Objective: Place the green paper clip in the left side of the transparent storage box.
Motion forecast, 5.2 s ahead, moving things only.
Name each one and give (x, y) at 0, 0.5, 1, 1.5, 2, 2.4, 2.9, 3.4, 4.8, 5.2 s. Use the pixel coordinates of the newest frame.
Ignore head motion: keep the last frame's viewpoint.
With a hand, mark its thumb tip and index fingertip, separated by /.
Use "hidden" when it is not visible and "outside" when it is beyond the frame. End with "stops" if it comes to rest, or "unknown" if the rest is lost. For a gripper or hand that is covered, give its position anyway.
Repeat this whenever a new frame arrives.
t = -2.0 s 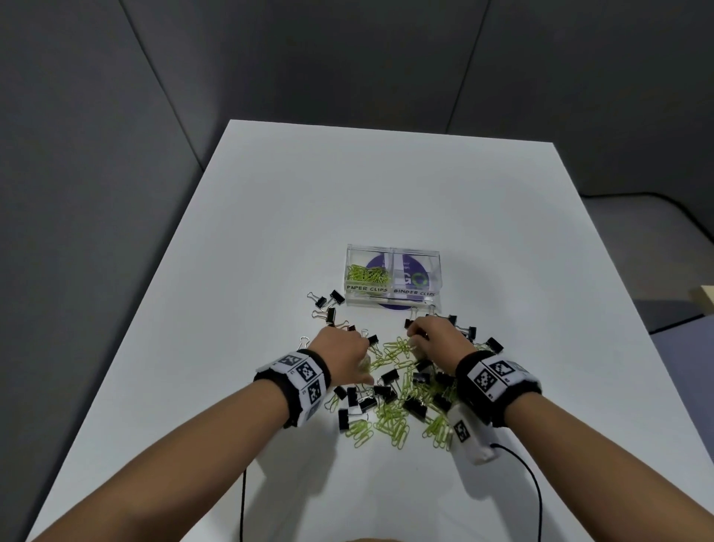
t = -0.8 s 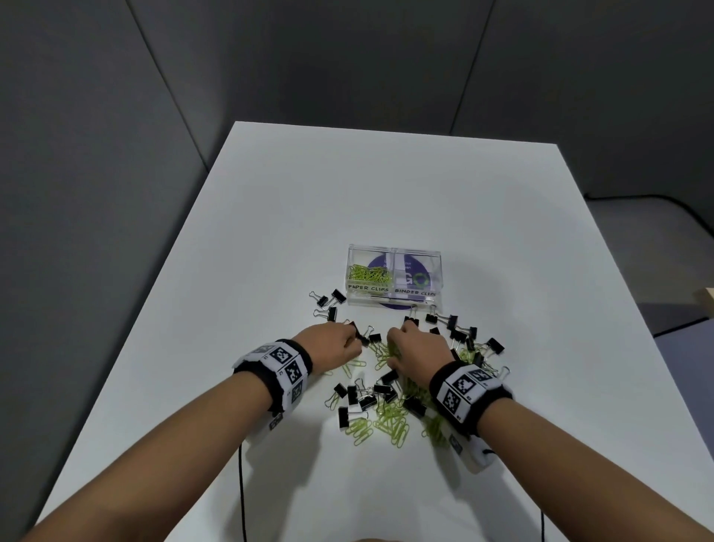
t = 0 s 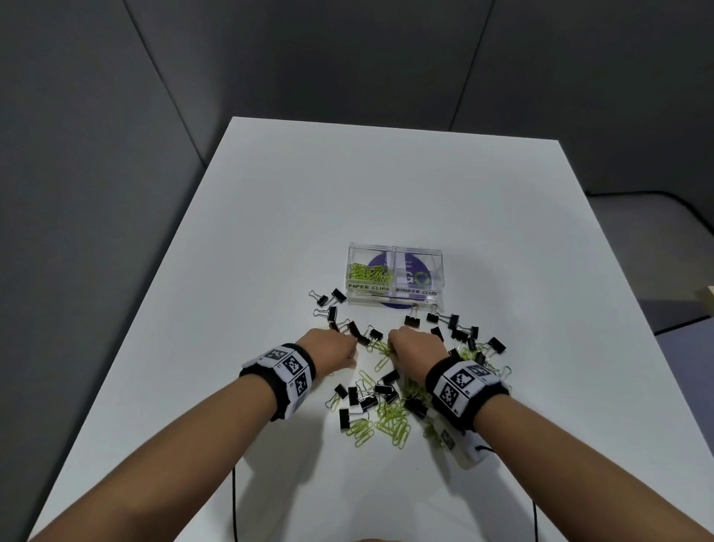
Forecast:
left hand: (355, 358)/(345, 353) (350, 309)/(341, 311) (360, 254)/(362, 261) (395, 308)/(405, 300) (368, 346)/(379, 338) (357, 356)/(353, 349) (347, 313)/(346, 308) (390, 370)/(400, 351) (369, 340)/(373, 342) (402, 361)/(373, 366)
right hand: (399, 347)/(397, 345) (392, 277)/(392, 277) (389, 258)/(382, 258) (479, 329)/(476, 321) (451, 363)/(460, 347) (429, 358)/(427, 359) (471, 316)/(466, 320) (441, 358)/(428, 348) (457, 343)/(450, 346) (442, 345)/(455, 368)

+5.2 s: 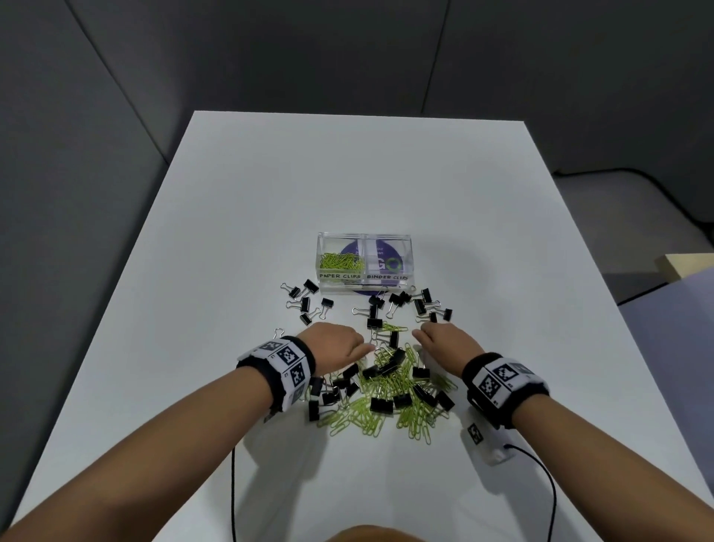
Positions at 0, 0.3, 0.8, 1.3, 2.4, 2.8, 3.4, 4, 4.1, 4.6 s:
left hand: (374, 346)/(348, 353) (356, 352)/(370, 349) (366, 368)/(358, 352) (363, 348)/(364, 338) (349, 365)/(335, 344) (347, 366)/(338, 346) (365, 327)/(365, 310) (338, 323)/(344, 304) (337, 324)/(340, 307) (335, 316)/(324, 315)
right hand: (414, 328)/(428, 349) (405, 350)/(415, 343) (394, 348)/(405, 338) (402, 343)/(402, 347) (377, 365)/(401, 352) (391, 353)/(398, 341) (397, 316)/(384, 303) (384, 313)/(385, 308) (384, 317)/(386, 310) (386, 311)/(391, 316)

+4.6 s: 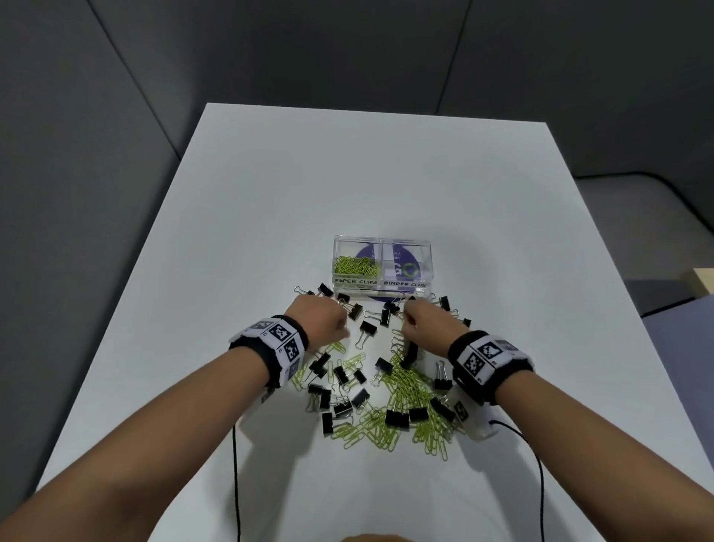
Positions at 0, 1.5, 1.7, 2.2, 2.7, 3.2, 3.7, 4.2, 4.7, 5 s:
left hand: (352, 323)/(340, 321) (405, 327)/(398, 322) (401, 324)/(397, 322) (326, 334)/(342, 318) (348, 328)/(332, 337) (326, 337)/(345, 334) (347, 345)/(345, 336) (340, 318)/(335, 316) (338, 339)/(334, 323) (343, 337)/(339, 323)
right hand: (404, 320)/(410, 326) (418, 326)/(423, 313) (419, 328)/(426, 318) (419, 333)/(422, 333) (407, 337)/(407, 332) (420, 335)/(424, 328) (420, 347)/(425, 346) (427, 318)/(424, 319) (407, 334)/(412, 339) (405, 332)/(410, 336)

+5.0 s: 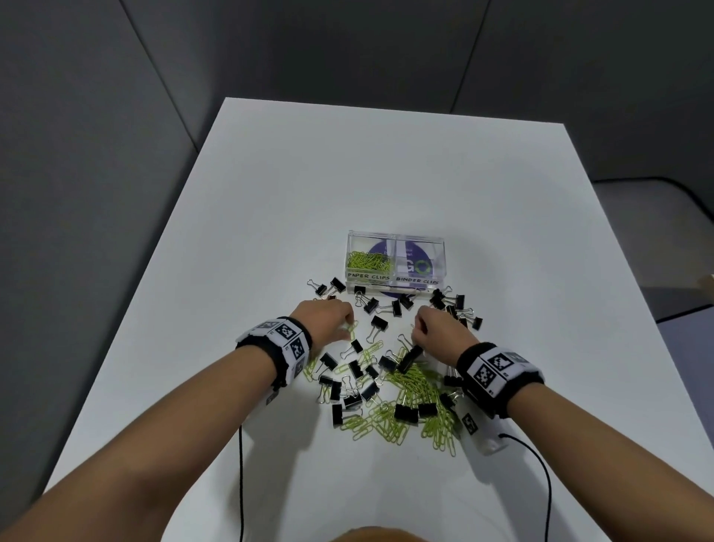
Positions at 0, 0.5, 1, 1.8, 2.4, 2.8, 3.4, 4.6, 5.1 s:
black binder clip: (452, 381) (452, 381) (452, 381) (452, 381) (452, 381) (452, 381) (443, 376) (430, 368) (430, 368)
left hand: (354, 331)/(350, 317) (362, 332)/(358, 324) (356, 332)/(352, 334) (348, 239)/(346, 243) (387, 271)/(386, 270) (341, 322)/(358, 304) (334, 329)/(346, 320) (401, 367)/(403, 342) (389, 364)/(386, 346)
right hand: (415, 328)/(420, 332) (376, 336)/(378, 332) (392, 343)/(390, 343) (370, 250)/(365, 237) (451, 318)/(450, 319) (484, 348)/(480, 349) (447, 374)/(447, 367) (468, 426)/(454, 392) (433, 413)/(428, 386)

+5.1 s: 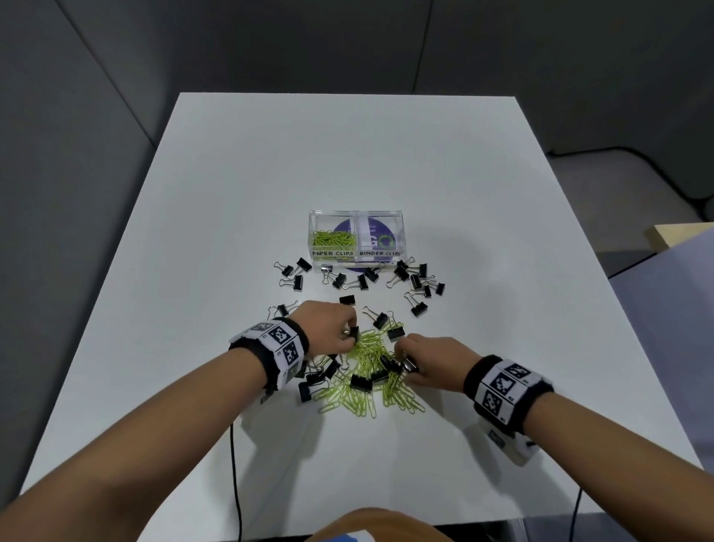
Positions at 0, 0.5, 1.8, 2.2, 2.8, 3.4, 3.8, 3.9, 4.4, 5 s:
small bunch of green paper clips: hidden hidden hidden (361, 341) (352, 325) (348, 309) (340, 307) (338, 306) hidden hidden
left hand: (357, 333)/(354, 317) (337, 280)/(333, 272) (370, 365)/(375, 327) (369, 353)/(369, 332) (361, 330)/(356, 322) (347, 302)/(344, 310) (350, 304)/(330, 315) (352, 305)/(328, 314) (346, 305)/(351, 305) (358, 307)/(361, 316)
right hand: (402, 375)/(397, 351) (412, 360)/(423, 360) (409, 300)/(415, 286) (403, 365)/(399, 355) (391, 316)/(387, 300) (391, 334)/(383, 332) (387, 328)/(383, 329) (387, 329)/(383, 327) (394, 326)/(386, 323) (405, 305)/(403, 307)

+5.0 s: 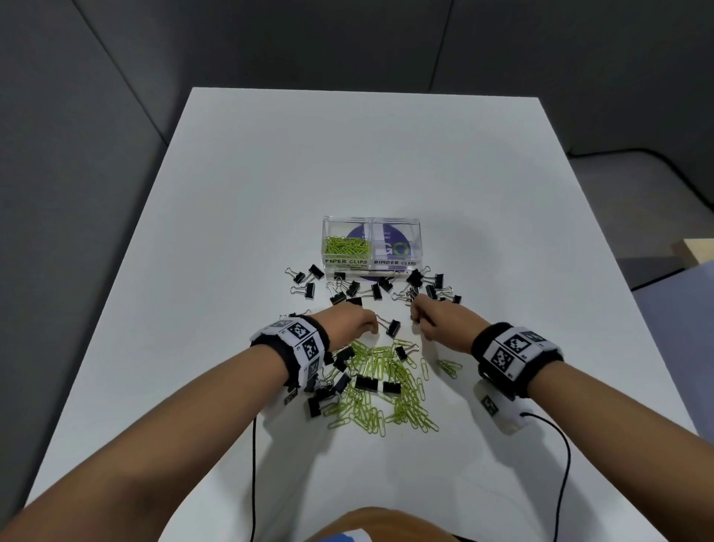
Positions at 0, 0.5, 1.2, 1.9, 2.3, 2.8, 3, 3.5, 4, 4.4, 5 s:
black binder clip: (394, 327) (394, 327) (393, 335) (417, 316) (417, 316) (417, 316) (417, 316) (417, 316) (417, 316) hidden hidden
black binder clip: hidden hidden hidden hidden hidden (396, 347) (396, 347) (396, 347) (387, 357) (397, 313) (403, 323)
left hand: (371, 319)/(373, 327) (378, 346)/(372, 341) (356, 327)/(353, 320) (339, 313)/(339, 321) (331, 304)/(330, 317) (318, 258)/(321, 262) (322, 252)/(326, 257) (369, 238)/(368, 240) (347, 344)/(351, 335) (340, 308)/(345, 303) (347, 365)/(368, 351)
right hand: (419, 319)/(417, 321) (400, 337)/(404, 335) (401, 330)/(392, 329) (373, 350)/(383, 345) (374, 331)/(384, 337) (351, 227)/(353, 229) (346, 228)/(341, 225) (398, 315)/(395, 315) (389, 355)/(382, 347) (391, 312)/(386, 303) (397, 407)/(389, 380)

